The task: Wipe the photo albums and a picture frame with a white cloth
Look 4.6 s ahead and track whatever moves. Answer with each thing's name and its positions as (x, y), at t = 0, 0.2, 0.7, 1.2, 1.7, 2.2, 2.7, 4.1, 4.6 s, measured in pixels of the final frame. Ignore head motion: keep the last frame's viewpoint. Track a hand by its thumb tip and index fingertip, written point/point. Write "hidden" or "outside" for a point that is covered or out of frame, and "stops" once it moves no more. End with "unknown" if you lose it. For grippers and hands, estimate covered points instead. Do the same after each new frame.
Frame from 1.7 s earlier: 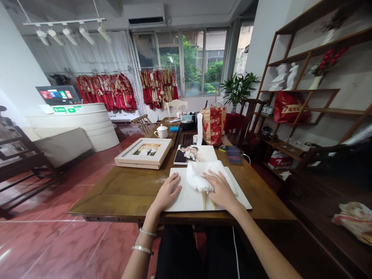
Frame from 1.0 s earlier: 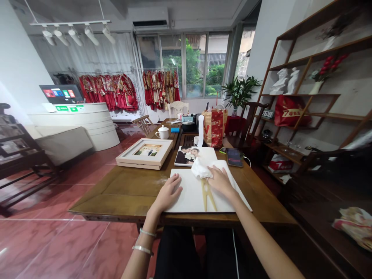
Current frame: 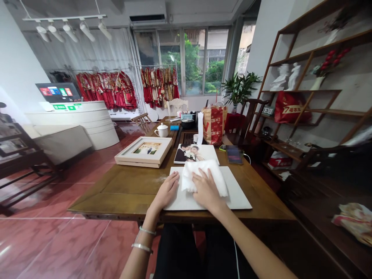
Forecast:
white cloth: (203, 177) (195, 191) (207, 179) (227, 188) (224, 171) (193, 168) (193, 168) (202, 177) (200, 201)
right hand: (195, 191)/(189, 180) (189, 212)/(178, 195) (217, 193)/(205, 179) (233, 208)/(217, 190) (226, 183)/(220, 171) (189, 177)/(184, 168) (195, 173)/(191, 167) (201, 192)/(191, 176) (210, 221)/(187, 206)

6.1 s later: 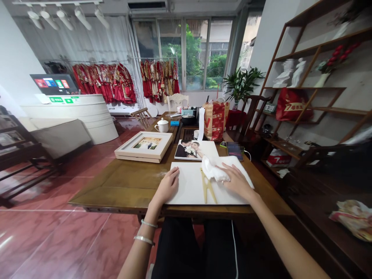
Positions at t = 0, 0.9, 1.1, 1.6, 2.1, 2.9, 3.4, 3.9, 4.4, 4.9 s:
white cloth: (222, 170) (213, 170) (220, 185) (212, 165) (221, 192) (214, 192) (199, 182) (203, 178) (187, 163) (223, 169)
right hand: (226, 182)/(216, 168) (216, 178)/(211, 166) (222, 205)/(207, 183) (210, 176)/(204, 163) (237, 209)/(211, 192) (225, 214)/(200, 195) (187, 198)/(183, 181) (203, 192)/(194, 176) (183, 167)/(179, 166) (224, 178)/(216, 167)

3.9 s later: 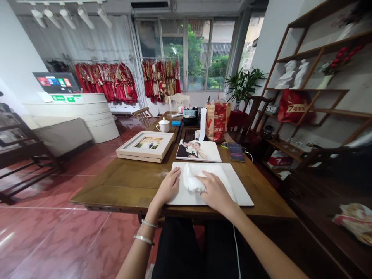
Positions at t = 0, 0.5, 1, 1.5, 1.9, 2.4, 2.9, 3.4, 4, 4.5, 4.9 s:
white cloth: (205, 178) (188, 163) (224, 169) (228, 191) (220, 166) (226, 186) (220, 173) (223, 179) (223, 192) (223, 167) (231, 194)
right hand: (204, 192)/(195, 177) (185, 167)/(181, 166) (226, 178)/(218, 167) (236, 212)/(217, 190) (221, 177)/(213, 164) (235, 205)/(218, 187) (225, 186)/(214, 171) (234, 192)/(218, 178) (235, 208)/(215, 191) (225, 178)/(216, 166) (245, 210)/(223, 191)

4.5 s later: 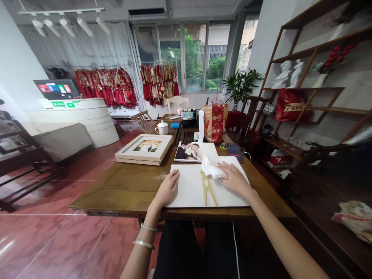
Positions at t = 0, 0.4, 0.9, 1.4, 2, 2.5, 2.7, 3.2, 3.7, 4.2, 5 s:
white cloth: (221, 168) (229, 195) (217, 164) (228, 201) (207, 168) (217, 190) (219, 172) (205, 182) (204, 177) (199, 190) (193, 198)
right hand: (223, 180)/(214, 168) (243, 211)/(221, 192) (218, 174)/(211, 164) (244, 219)/(221, 200) (210, 182)/(199, 170) (233, 208)/(213, 193) (224, 183)/(213, 171) (209, 201)/(192, 186) (215, 188)/(201, 176) (197, 210)/(185, 191) (186, 214)/(176, 201)

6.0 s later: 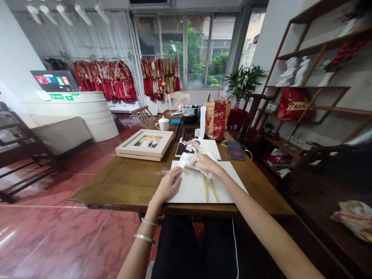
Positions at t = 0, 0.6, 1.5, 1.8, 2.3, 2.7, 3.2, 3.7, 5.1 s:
white cloth: (195, 161) (205, 166) (225, 183) (224, 164) (226, 191) (223, 161) (227, 188) (222, 164) (232, 196)
right hand: (193, 163)/(190, 163) (215, 177)/(205, 174) (240, 198)/(222, 181) (224, 173)/(216, 163) (239, 211)/(217, 189) (221, 169)/(217, 160) (239, 206)/(222, 185) (219, 172)/(215, 162) (247, 216)/(223, 193)

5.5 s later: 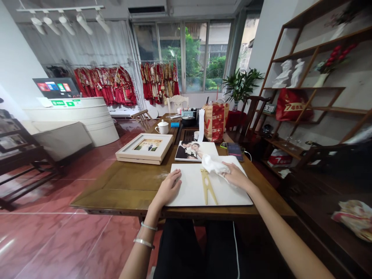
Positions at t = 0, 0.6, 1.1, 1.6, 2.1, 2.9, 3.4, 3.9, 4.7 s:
white cloth: (230, 197) (228, 196) (219, 168) (224, 189) (218, 167) (218, 166) (225, 193) (208, 164) (209, 180)

